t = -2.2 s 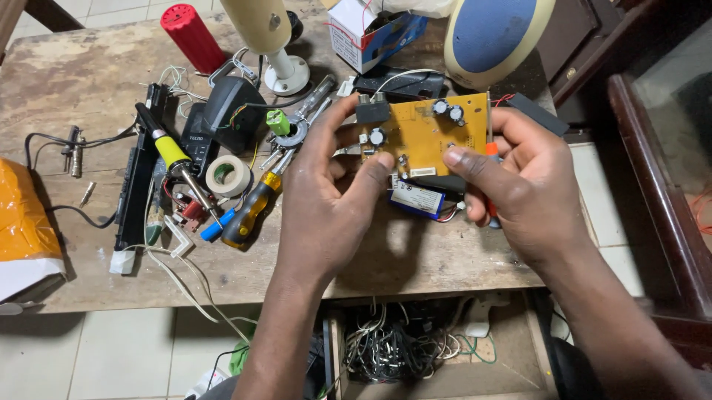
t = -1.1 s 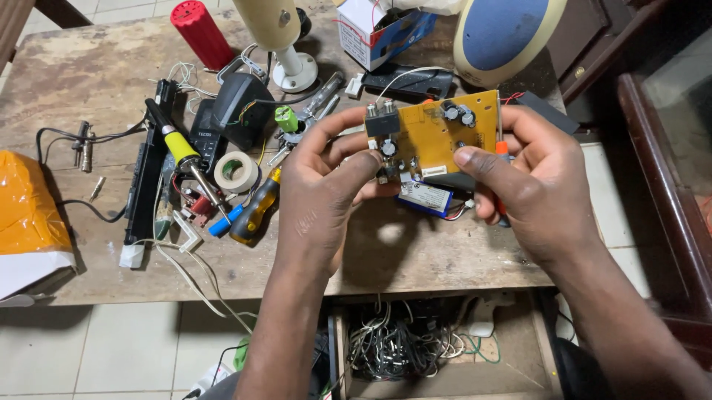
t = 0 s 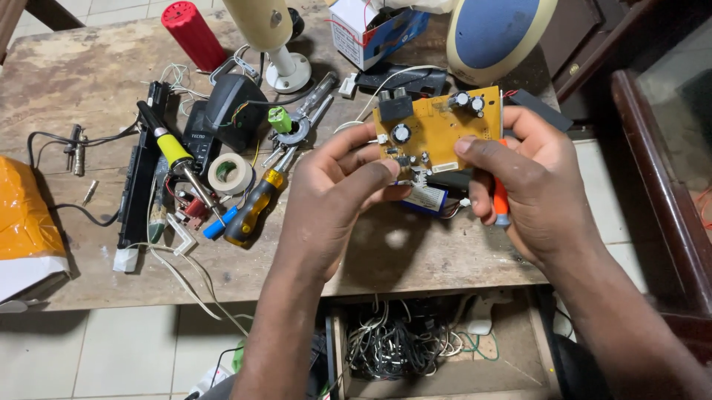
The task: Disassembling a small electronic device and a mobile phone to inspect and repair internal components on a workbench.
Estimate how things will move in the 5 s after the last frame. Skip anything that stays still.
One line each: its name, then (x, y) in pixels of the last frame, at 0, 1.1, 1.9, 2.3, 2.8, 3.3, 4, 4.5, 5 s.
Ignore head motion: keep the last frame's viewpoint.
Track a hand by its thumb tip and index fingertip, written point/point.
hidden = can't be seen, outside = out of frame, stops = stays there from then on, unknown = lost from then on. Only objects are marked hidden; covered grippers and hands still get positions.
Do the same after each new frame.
yellow circuit board: (438, 134) (362, 214) (365, 218) (407, 215) stops
orange and grey precision screwdriver: (501, 161) (424, 203) (425, 187) (435, 196) (424, 199) (428, 208) (441, 198) (443, 199) (456, 178)
small circuit board with red capacitor: (194, 208) (190, 216) (242, 203) (374, 216) (379, 208) (384, 219) (385, 224) (363, 201) (388, 182)
left hand: (396, 165)/(383, 126) (204, 195)/(165, 195) (219, 172)/(242, 184) (369, 188)/(384, 198) (371, 158)/(392, 163) (380, 151)/(397, 164) (385, 144)/(402, 166) (357, 135)/(377, 154) (368, 131)/(414, 167)
right hand: (462, 144)/(468, 134) (388, 207)/(384, 213) (403, 198)/(413, 171) (397, 203)/(386, 202) (387, 203)/(389, 210) (393, 218)/(395, 228) (391, 216)/(396, 211) (399, 228)/(381, 195) (410, 185)/(403, 165)

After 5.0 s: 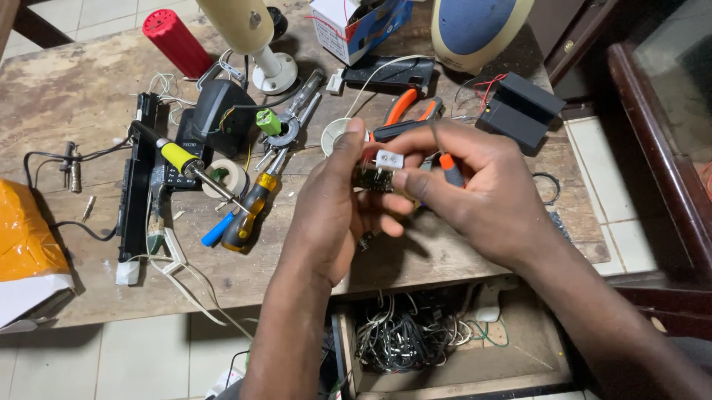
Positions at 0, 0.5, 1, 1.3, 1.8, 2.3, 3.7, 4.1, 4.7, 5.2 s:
orange and grey precision screwdriver: (448, 166) (448, 165) (463, 162) (477, 151) (470, 152) (463, 156) (478, 147) (482, 147) (490, 141) (484, 151)
small circuit board with red capacitor: (378, 174) (386, 180) (399, 165) (388, 173) (391, 176) (400, 188) (397, 191) (404, 194) (413, 209) (401, 211)
left hand: (356, 124)/(406, 157) (356, 121)/(424, 164) (376, 126)/(413, 144) (370, 150)/(394, 129) (397, 165)/(409, 141) (398, 154)/(399, 161) (388, 148)/(388, 159) (430, 172)/(412, 184) (429, 174)/(414, 186) (417, 172)/(399, 184)
right hand: (402, 176)/(393, 157) (399, 185)/(396, 160) (431, 172)/(407, 154) (420, 159)/(415, 127) (416, 152)/(415, 153) (418, 159)/(417, 156) (444, 159)/(433, 153) (430, 155)/(438, 150) (451, 143)/(450, 145) (425, 152)/(434, 153)

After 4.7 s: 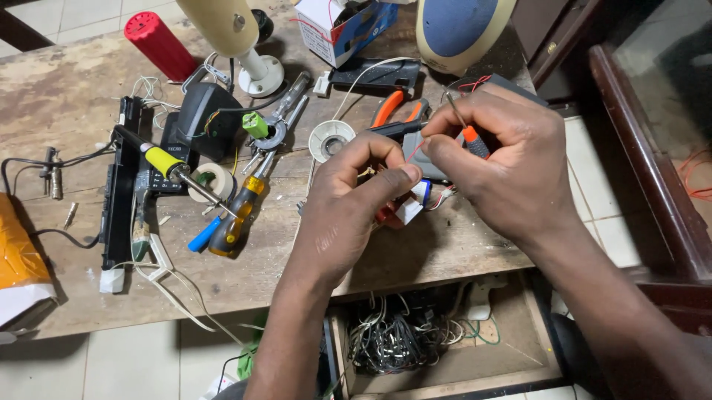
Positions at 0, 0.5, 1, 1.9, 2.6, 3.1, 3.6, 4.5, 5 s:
orange and grey precision screwdriver: (472, 137) (466, 146) (469, 133) (391, 176) (383, 174) (428, 164) (442, 132) (436, 146) (416, 162)
small circuit board with red capacitor: (398, 204) (386, 206) (400, 190) (346, 195) (342, 199) (362, 202) stops
blue cylindrical battery with wires: (204, 234) (204, 234) (204, 234) (204, 234) (185, 217) (335, 162) (370, 191) (267, 176) (226, 208)
left hand: (413, 170)/(398, 181) (401, 167)/(384, 180) (386, 150)/(398, 157) (176, 172)/(163, 165) (166, 209)/(182, 224) (314, 162)/(337, 170) (367, 160)/(389, 146) (253, 130)/(267, 131) (147, 176)/(163, 173)
right hand: (434, 139)/(433, 141) (408, 148)/(417, 149) (433, 129)/(432, 130) (351, 193)/(363, 182) (338, 187)/(363, 187) (381, 128)/(378, 102) (393, 130)/(395, 118) (386, 142)/(383, 138) (369, 171)/(368, 168)

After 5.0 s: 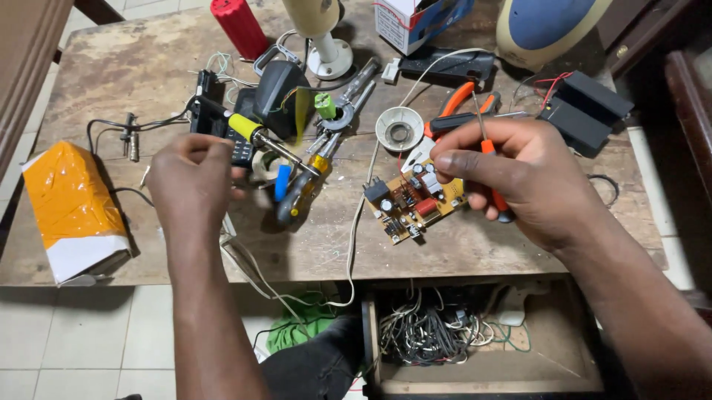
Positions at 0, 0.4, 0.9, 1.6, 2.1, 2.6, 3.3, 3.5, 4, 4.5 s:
orange and grey precision screwdriver: (489, 156) (479, 158) (460, 175) (457, 184) (468, 171) (553, 121) (569, 106) (568, 106) (526, 137) (494, 179)
black Tecno mobile phone: (243, 133) (243, 133) (243, 130) (243, 127) (344, 130) (529, 131) (538, 124) (537, 125) (493, 97) (463, 114)
yellow and black soldering iron: (245, 127) (242, 125) (259, 122) (297, 107) stops
left hand: (220, 149)/(233, 147) (246, 147)/(221, 131) (234, 145)/(222, 103) (249, 149)/(218, 141) (290, 144)/(284, 136) (489, 178)/(496, 126) (517, 172)/(518, 138) (520, 173)/(518, 135) (407, 117)/(451, 69) (385, 89)/(442, 78)
right hand: (440, 161)/(436, 159) (430, 170)/(429, 174) (444, 179)/(436, 165) (441, 187)/(439, 170) (435, 176)/(437, 167) (520, 114)/(502, 94) (532, 103)/(521, 88) (530, 104)/(520, 88) (499, 147)/(474, 137) (441, 212)/(443, 179)

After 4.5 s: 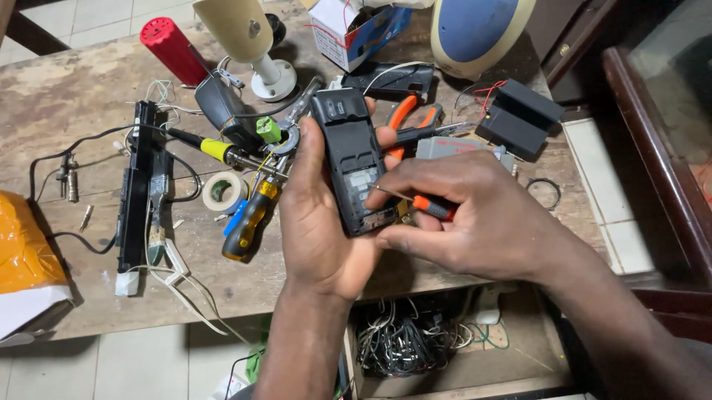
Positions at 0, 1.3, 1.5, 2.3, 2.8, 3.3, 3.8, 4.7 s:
yellow circuit board: (360, 222) (360, 222) (360, 222) (360, 222) (360, 222) (311, 176) (320, 196) (320, 196)
orange and grey precision screwdriver: (425, 204) (488, 167) (501, 143) (515, 154) (511, 134) (475, 143) (455, 133) (476, 131)
black Tecno mobile phone: (353, 162) (376, 179) (394, 188) (403, 208) (425, 247) (336, 193) (232, 159) (499, 252)
left hand: (304, 124)/(366, 106) (325, 136)/(407, 108) (348, 143)/(432, 130) (351, 158)/(429, 156) (459, 284)/(429, 285) (366, 217)/(356, 201) (276, 169)/(258, 153) (487, 280)/(472, 262)
right hand: (376, 242)/(375, 208) (411, 185)/(423, 176) (420, 166)/(447, 111) (436, 203)/(456, 144) (518, 158)/(481, 134) (490, 153)/(459, 126) (475, 130)/(451, 123) (522, 122)/(523, 99)

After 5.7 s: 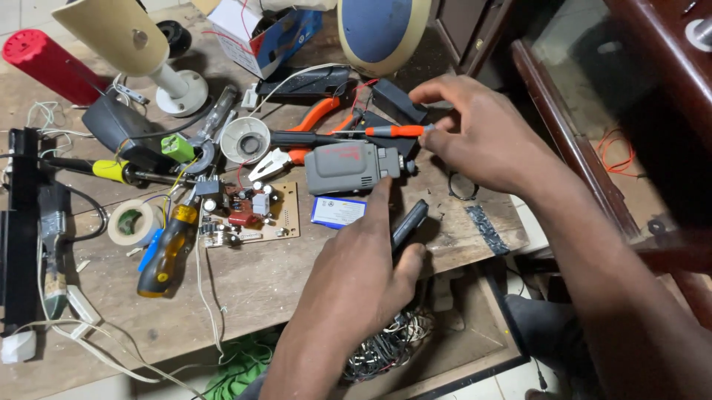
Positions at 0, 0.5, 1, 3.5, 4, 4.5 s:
black Tecno mobile phone: (407, 227) (379, 223) (349, 196) (354, 207) (285, 175) (276, 174)
orange and grey precision screwdriver: hidden hidden hidden (544, 200) (487, 185) (434, 171)
left hand: (419, 250)/(386, 173) (393, 240)/(381, 211) (365, 208)/(349, 174) (368, 182)/(376, 170) (222, 133)/(302, 119) (212, 133)/(297, 120)
right hand: (433, 135)/(411, 106) (442, 140)/(427, 113) (435, 138)/(423, 96) (542, 200)/(549, 180) unknown

